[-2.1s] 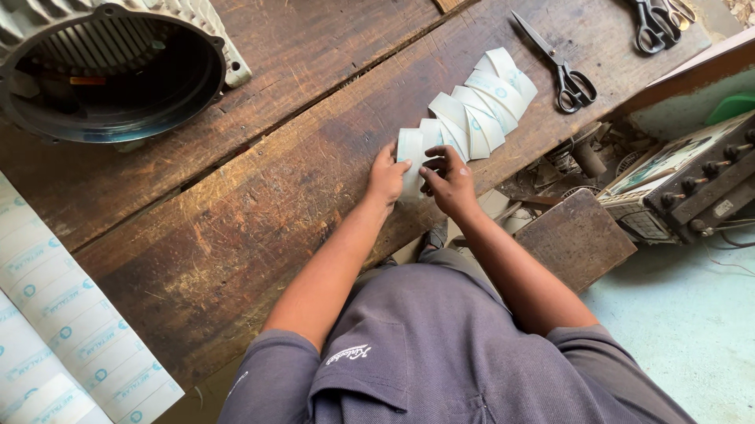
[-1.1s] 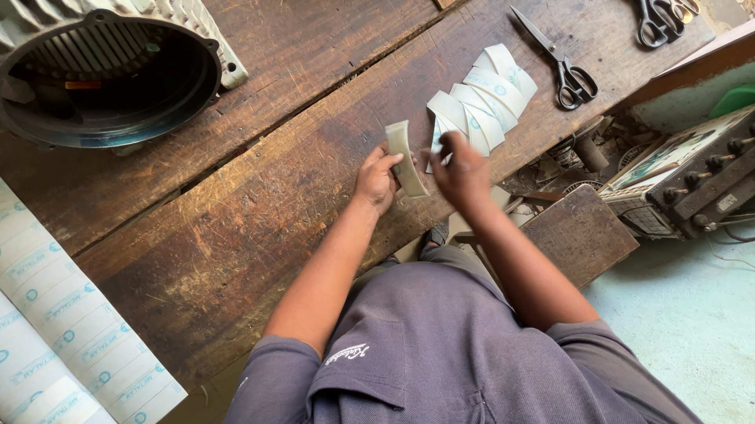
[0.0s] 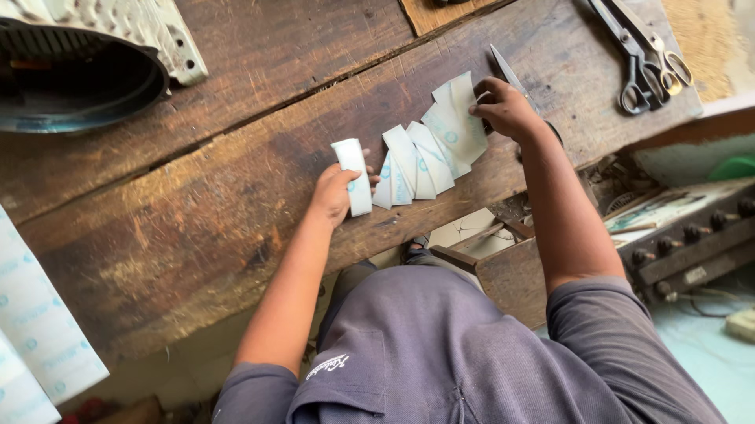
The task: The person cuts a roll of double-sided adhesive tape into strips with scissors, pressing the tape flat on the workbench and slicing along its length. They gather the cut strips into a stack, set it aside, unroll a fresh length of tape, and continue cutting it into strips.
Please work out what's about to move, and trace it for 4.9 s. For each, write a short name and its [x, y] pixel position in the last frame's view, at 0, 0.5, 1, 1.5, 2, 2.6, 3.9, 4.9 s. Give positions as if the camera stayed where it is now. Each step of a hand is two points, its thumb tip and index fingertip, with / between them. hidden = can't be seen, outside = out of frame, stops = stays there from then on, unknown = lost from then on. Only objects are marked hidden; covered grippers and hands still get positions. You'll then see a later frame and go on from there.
stack of white tape strips: [354, 174] [342, 183] [358, 182] [360, 187] [362, 185] [339, 186] [312, 194] [338, 189]
left hand: [356, 172]/[367, 155] [344, 178]/[352, 162] [357, 176]/[367, 162] [361, 181]/[369, 167] [363, 180]/[371, 166] [340, 182]/[353, 169] [314, 190]/[329, 180] [337, 176]/[351, 169]
right hand: [469, 110]/[473, 96] [462, 114]/[455, 92] [462, 130]/[460, 111] [468, 123]/[471, 116] [470, 141]/[479, 122] [467, 132]/[471, 110] [435, 148]/[459, 144] [439, 143]/[459, 133]

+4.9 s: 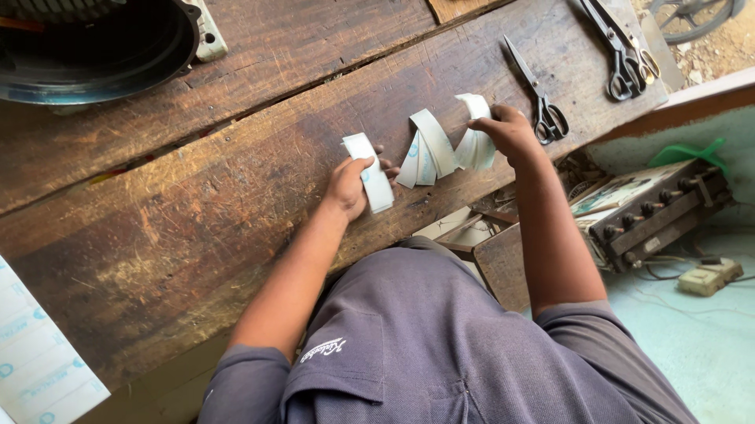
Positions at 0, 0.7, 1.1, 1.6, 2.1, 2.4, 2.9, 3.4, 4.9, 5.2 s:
stack of white tape strips: [369, 171] [413, 131] [415, 131] [420, 160] [432, 183] [405, 177] [357, 158] [396, 168] [377, 174] [368, 174]
left hand: [369, 157]/[381, 151] [392, 123]/[409, 115] [393, 132]/[406, 120] [413, 145]/[429, 141] [430, 174]/[446, 169] [404, 157]/[423, 168] [369, 152]/[369, 148] [408, 164]/[416, 156] [383, 164]/[400, 149] [373, 162]/[388, 147]
right hand: [469, 123]/[481, 116] [421, 119]/[414, 102] [425, 122]/[418, 101] [445, 135]/[434, 94] [448, 146]/[436, 123] [468, 151]/[465, 122] [436, 158]/[423, 115] [439, 143]/[461, 102] [409, 146]/[438, 107] [400, 152]/[428, 110]

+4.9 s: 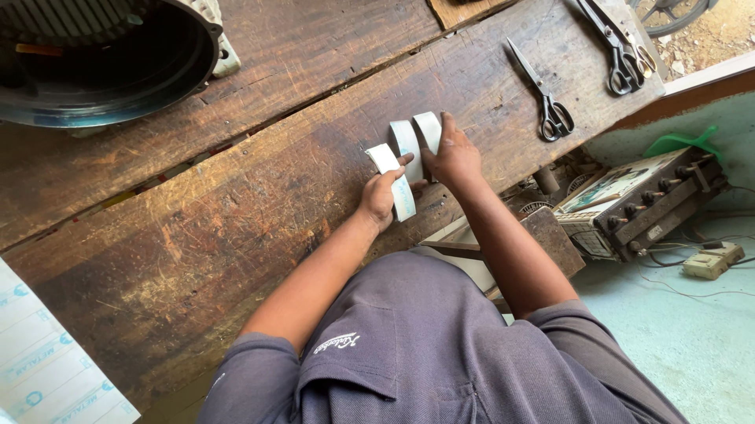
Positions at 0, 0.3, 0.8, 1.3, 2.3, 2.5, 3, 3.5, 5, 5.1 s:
stack of white tape strips: [393, 179] [384, 179] [362, 177] [394, 171] [495, 98] [496, 88] [468, 64] [523, 18] hidden hidden
long white tape sheet with blue print: [53, 359] [53, 359] [53, 359] [53, 359] [53, 359] [53, 359] [53, 359] [53, 359] outside [26, 388]
left hand: [399, 169]/[414, 154] [390, 168]/[402, 152] [366, 163]/[380, 159] [392, 154]/[410, 160] [489, 91]/[500, 102] [490, 79]/[499, 93] [478, 53]/[477, 70] [401, 168]/[401, 166] outside outside
right hand: [422, 150]/[449, 111] [415, 156]/[440, 114] [395, 160]/[409, 116] [409, 162]/[415, 114] [520, 126]/[528, 78] [522, 109]/[532, 66] [489, 80]/[496, 67] [528, 44]/[542, 22] [242, 279]/[226, 259] [240, 263]/[221, 236]

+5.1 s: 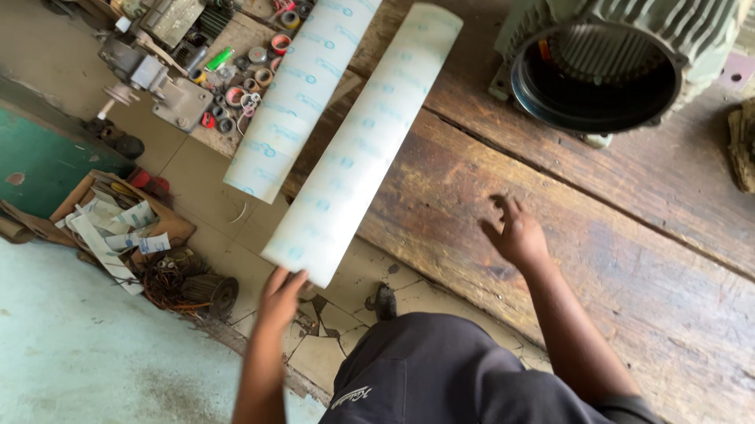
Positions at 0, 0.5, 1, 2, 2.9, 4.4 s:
long white tape sheet with blue print: [363, 144] [368, 306] [565, 312] [573, 257] [602, 277] [568, 255]
black-handled scissors: outside outside outside outside outside [660, 403]
left hand: [303, 273]/[302, 257] outside/[204, 413] [309, 290]/[322, 264] [545, 329]/[541, 319] [647, 376]/[662, 351] [643, 371]/[676, 339]
right hand: [480, 223]/[492, 200] [457, 253]/[443, 223] [665, 314]/[657, 295] [610, 352]/[650, 327] outside outside

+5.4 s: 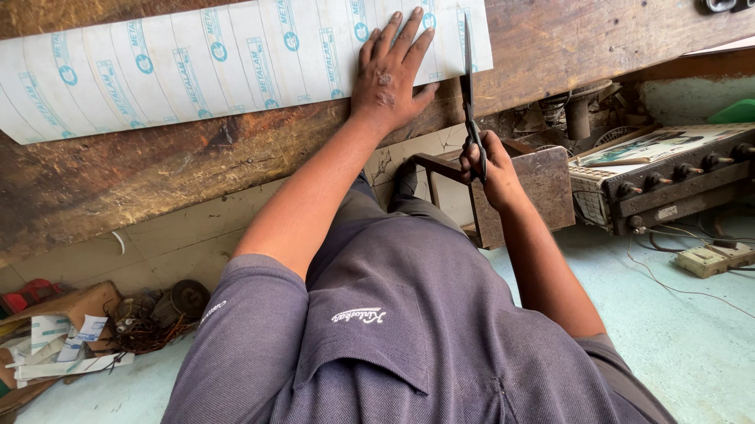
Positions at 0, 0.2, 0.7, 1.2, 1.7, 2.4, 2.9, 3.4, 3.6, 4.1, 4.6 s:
long white tape sheet with blue print: [242, 61] [243, 64] [245, 62] [245, 59] [238, 60] [237, 59] [236, 58] [235, 58] [235, 60] [208, 63] [217, 62]
black-handled scissors: [468, 100] [468, 102] [467, 108] [466, 109] [462, 75] [461, 81] [462, 45] [463, 35] [463, 29] [473, 153] [441, 117]
right hand: [471, 145]/[470, 150] [470, 146]/[471, 152] [466, 149]/[471, 156] [460, 153]/[469, 159] [462, 106]/[462, 117] [456, 120]/[470, 128] [459, 73]/[462, 88] [462, 69]/[465, 84] [453, 67]/[463, 75] [484, 191]/[481, 192] [445, 162]/[447, 164]

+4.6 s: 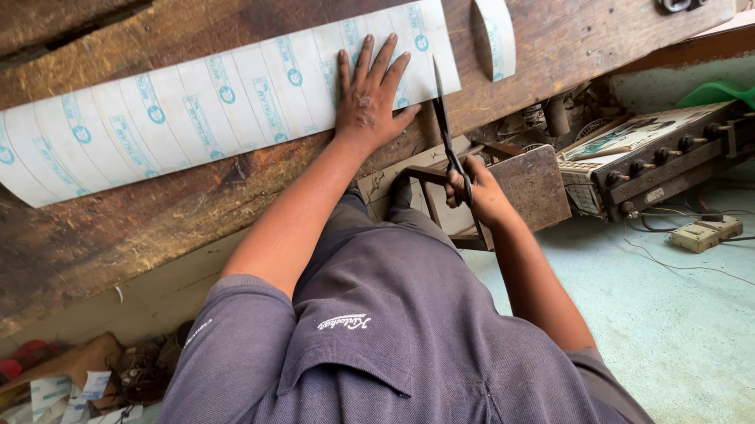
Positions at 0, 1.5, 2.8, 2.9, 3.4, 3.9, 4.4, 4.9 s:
long white tape sheet with blue print: [224, 104] [231, 104] [212, 105] [212, 105] [191, 108] [180, 117] [176, 148] [272, 177]
black-handled scissors: [446, 132] [445, 131] [439, 103] [439, 104] [435, 73] [436, 74] [449, 20] [446, 39]
single curved white tape strip: hidden hidden hidden hidden [440, 43] [440, 43] [462, 4] [467, 15]
left hand: [413, 108]/[404, 53] [416, 105]/[406, 56] [419, 104]/[405, 60] [418, 105]/[405, 61] [417, 105]/[403, 58] [417, 104]/[403, 60] [416, 109]/[402, 66] [453, 218]/[453, 210]
right hand: [450, 173]/[451, 175] [442, 175]/[452, 176] [436, 142]/[450, 147] [434, 144]/[448, 148] [434, 102]/[434, 110] [431, 109]/[439, 113] [472, 72]/[487, 54] outside

